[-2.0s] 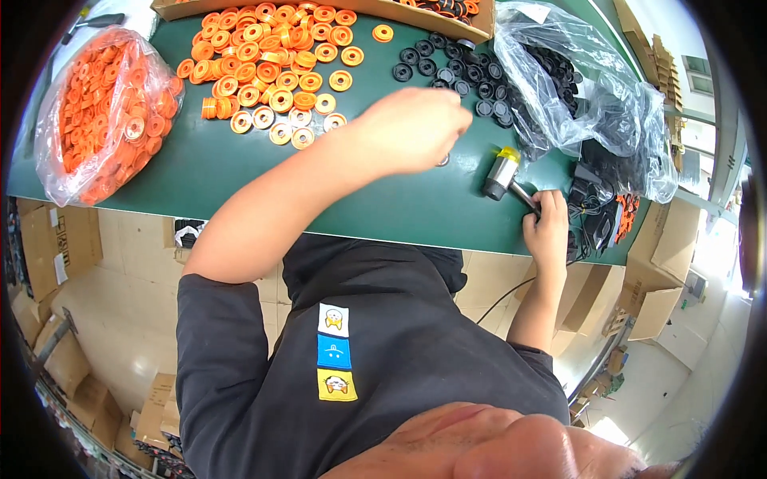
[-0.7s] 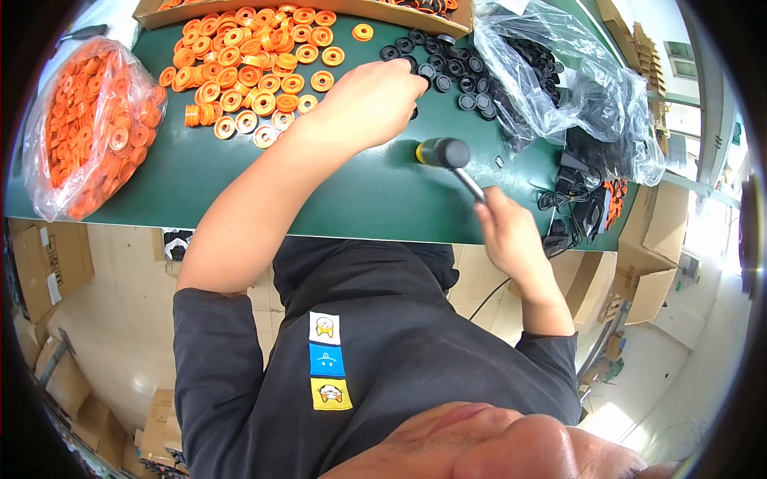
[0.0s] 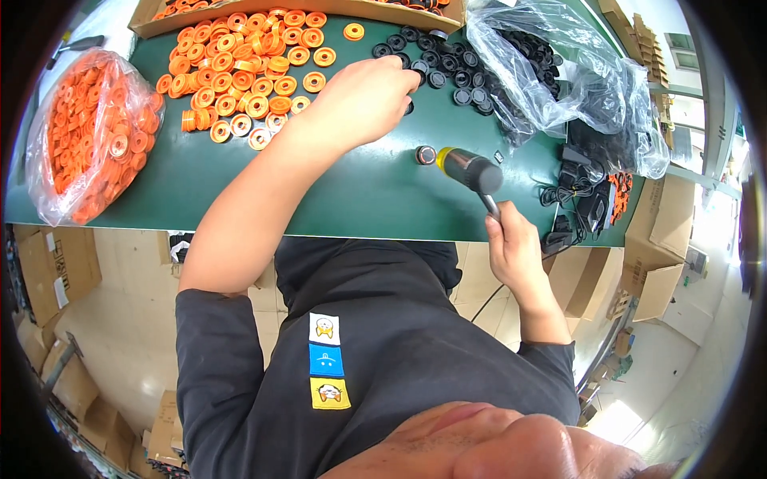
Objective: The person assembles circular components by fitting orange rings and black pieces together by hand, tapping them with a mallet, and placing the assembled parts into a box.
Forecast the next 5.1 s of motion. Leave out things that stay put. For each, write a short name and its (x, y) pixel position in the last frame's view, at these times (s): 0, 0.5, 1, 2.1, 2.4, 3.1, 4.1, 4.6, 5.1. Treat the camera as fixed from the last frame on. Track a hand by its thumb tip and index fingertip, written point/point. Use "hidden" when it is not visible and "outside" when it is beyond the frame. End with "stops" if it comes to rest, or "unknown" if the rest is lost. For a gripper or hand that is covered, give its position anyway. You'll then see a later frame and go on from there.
mallet with black and yellow head: (478, 183) (470, 168) (501, 155) (530, 167) stops
orange ring: (354, 31) (354, 31) (354, 31) (406, 77) (422, 94) (431, 101) (434, 105) (437, 104) hidden
left hand: (402, 99)/(401, 91) (399, 98)/(401, 91) (426, 150)/(432, 130) (341, 45)/(353, 34) (417, 100)/(429, 78) (428, 113)/(441, 89) (418, 117)/(437, 91) (427, 114)/(436, 87) (426, 98)/(431, 86)
right hand: (485, 217)/(491, 216) (486, 209)/(491, 207) (509, 186)/(516, 184) (429, 118)/(424, 90) (441, 121)/(451, 102) (445, 117)/(457, 99) (437, 120)/(444, 91) stops

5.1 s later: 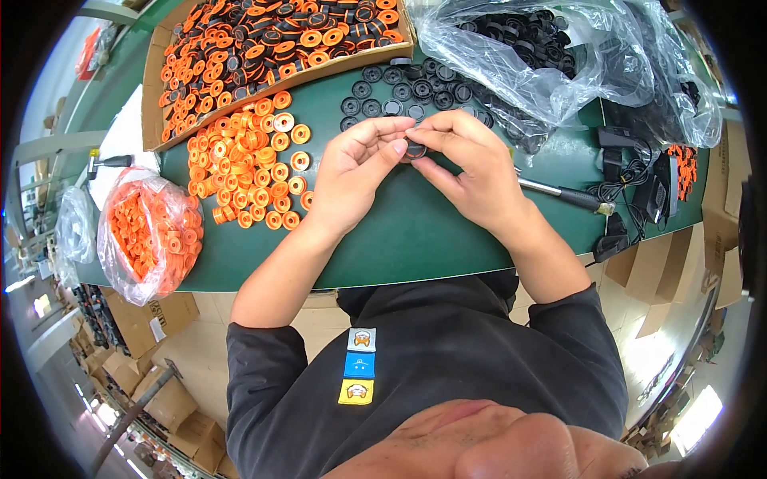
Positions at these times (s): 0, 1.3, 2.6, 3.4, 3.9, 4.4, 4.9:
left hand: (402, 142)/(411, 121) (393, 140)/(406, 124) (393, 143)/(408, 125) (407, 156)/(407, 133) (408, 161)/(388, 152) (405, 143)/(395, 131) (404, 142)/(406, 130)
right hand: (418, 163)/(414, 134) (418, 164)/(413, 134) (418, 165)/(415, 138) (415, 164)/(410, 132) (416, 167)/(412, 138) (426, 142)/(411, 133) (429, 141)/(411, 128)

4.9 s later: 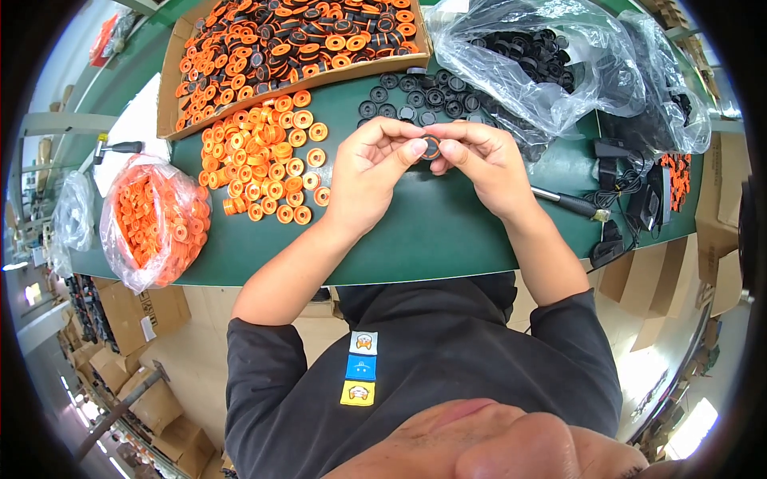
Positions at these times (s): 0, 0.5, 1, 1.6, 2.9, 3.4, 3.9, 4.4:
mallet with black and yellow head: (543, 193) (543, 193) (543, 193) (511, 199) (443, 185) (435, 179) (446, 201) (435, 181)
orange ring: (429, 147) (429, 147) (414, 168) (396, 193) stops
black round cap: (429, 147) (429, 146) (414, 165) (397, 189) stops
left hand: (417, 144)/(419, 134) (412, 141)/(420, 134) (422, 182)/(427, 175) (408, 140)/(411, 133) (394, 128)/(393, 125) (386, 126)/(387, 122) (386, 126)/(386, 121) (382, 138)/(391, 130)
right hand: (440, 144)/(423, 132) (445, 139)/(425, 129) (540, 188)/(542, 172) (545, 233)/(552, 219) (496, 224)/(505, 221) (493, 217)/(508, 218) (493, 235)/(506, 235) (490, 219)/(503, 218)

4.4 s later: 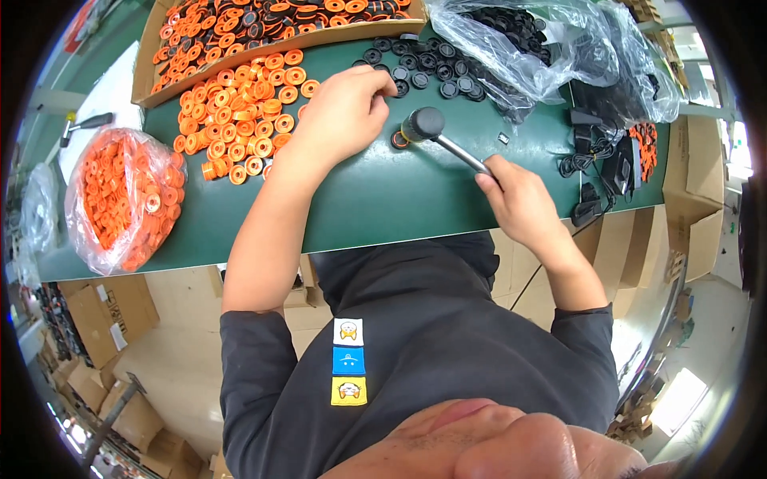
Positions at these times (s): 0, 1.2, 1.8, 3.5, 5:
mallet with black and yellow head: (435, 134) (529, 146) stops
orange ring: (399, 141) (436, 103) hidden hidden hidden
black round cap: (399, 138) (435, 100) hidden hidden hidden
orange ring: (313, 153) (313, 153) (313, 153) (397, 99) (400, 107)
left hand: (376, 96)/(384, 89) (411, 111)/(414, 94) outside (394, 110)/(399, 91) (392, 124)/(405, 93)
right hand: (481, 177)/(493, 177) (422, 112)/(422, 97) (429, 109)/(428, 95) (413, 114)/(408, 86) (410, 126)/(413, 94)

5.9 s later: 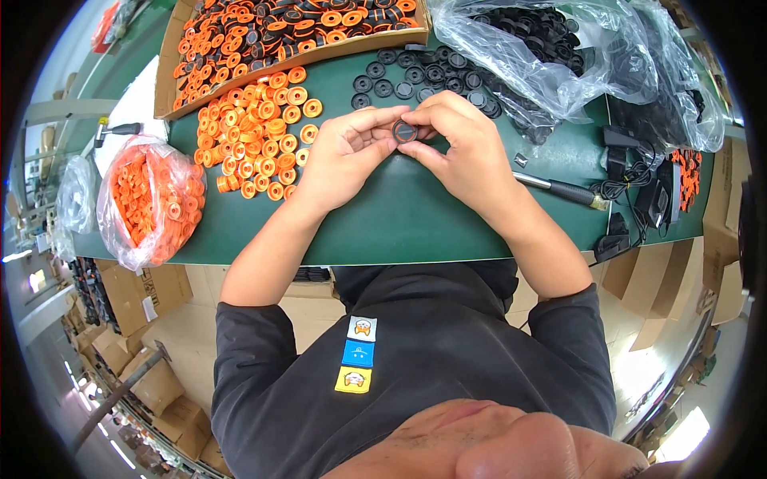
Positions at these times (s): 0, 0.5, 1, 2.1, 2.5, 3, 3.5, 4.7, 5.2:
mallet with black and yellow head: (529, 180) (529, 180) (529, 180) (501, 169) (452, 174) (467, 168) (443, 181) (499, 154) (535, 185)
orange ring: (401, 131) (400, 132) (405, 121) (420, 170) (420, 170) (420, 170) hidden (405, 169) (418, 145)
black round cap: (405, 131) (402, 132) (403, 127) (419, 168) (419, 168) (419, 168) hidden (405, 167) (420, 144)
left hand: (393, 141)/(409, 109) (395, 132)/(403, 109) (393, 135)/(399, 117) (407, 133)/(414, 126) (403, 124)/(410, 115) (392, 121)/(407, 100) (389, 120)/(405, 100) (394, 177)/(402, 152) (417, 162)/(423, 132)
right hand: (406, 150)/(410, 120) (403, 147)/(406, 120) (406, 136)/(403, 117) (547, 204)/(551, 196) (502, 220)/(510, 213) (495, 219)/(505, 213) (487, 226)/(499, 223) (529, 200)/(539, 196) (471, 182)/(474, 150)

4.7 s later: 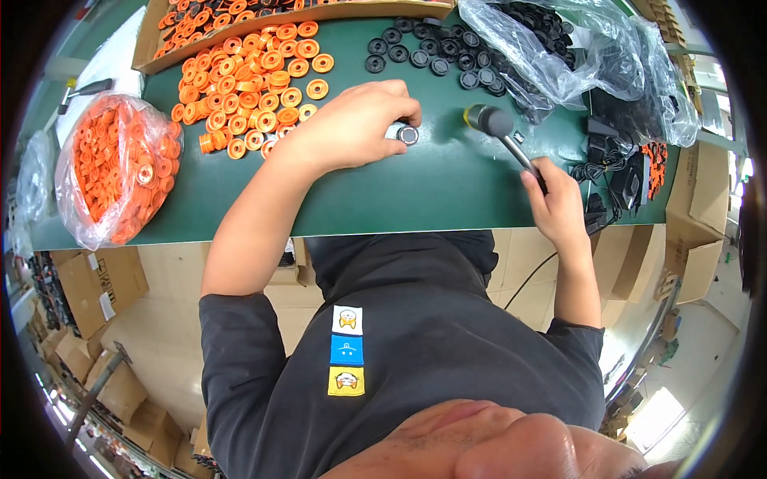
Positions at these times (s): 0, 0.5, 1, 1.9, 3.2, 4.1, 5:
mallet with black and yellow head: (499, 129) (537, 158) stops
orange ring: (407, 137) (433, 110) (427, 115) (438, 123) hidden hidden hidden
black round cap: (409, 134) (436, 109) (436, 110) (441, 117) hidden hidden hidden
orange ring: (316, 89) (316, 89) (316, 89) (316, 89) (409, 48) (433, 81) hidden
left hand: (396, 143)/(407, 119) (431, 127)/(440, 98) (429, 125)/(440, 91) (433, 127)/(449, 105) (399, 45)/(400, 37) (425, 96)/(426, 72) (426, 100)/(424, 71)
right hand: (523, 174)/(531, 171) (478, 151)/(483, 121) (441, 124)/(427, 97) (459, 102)/(428, 92) (415, 108)/(413, 101) (438, 102)/(436, 70) (435, 103)/(436, 76)

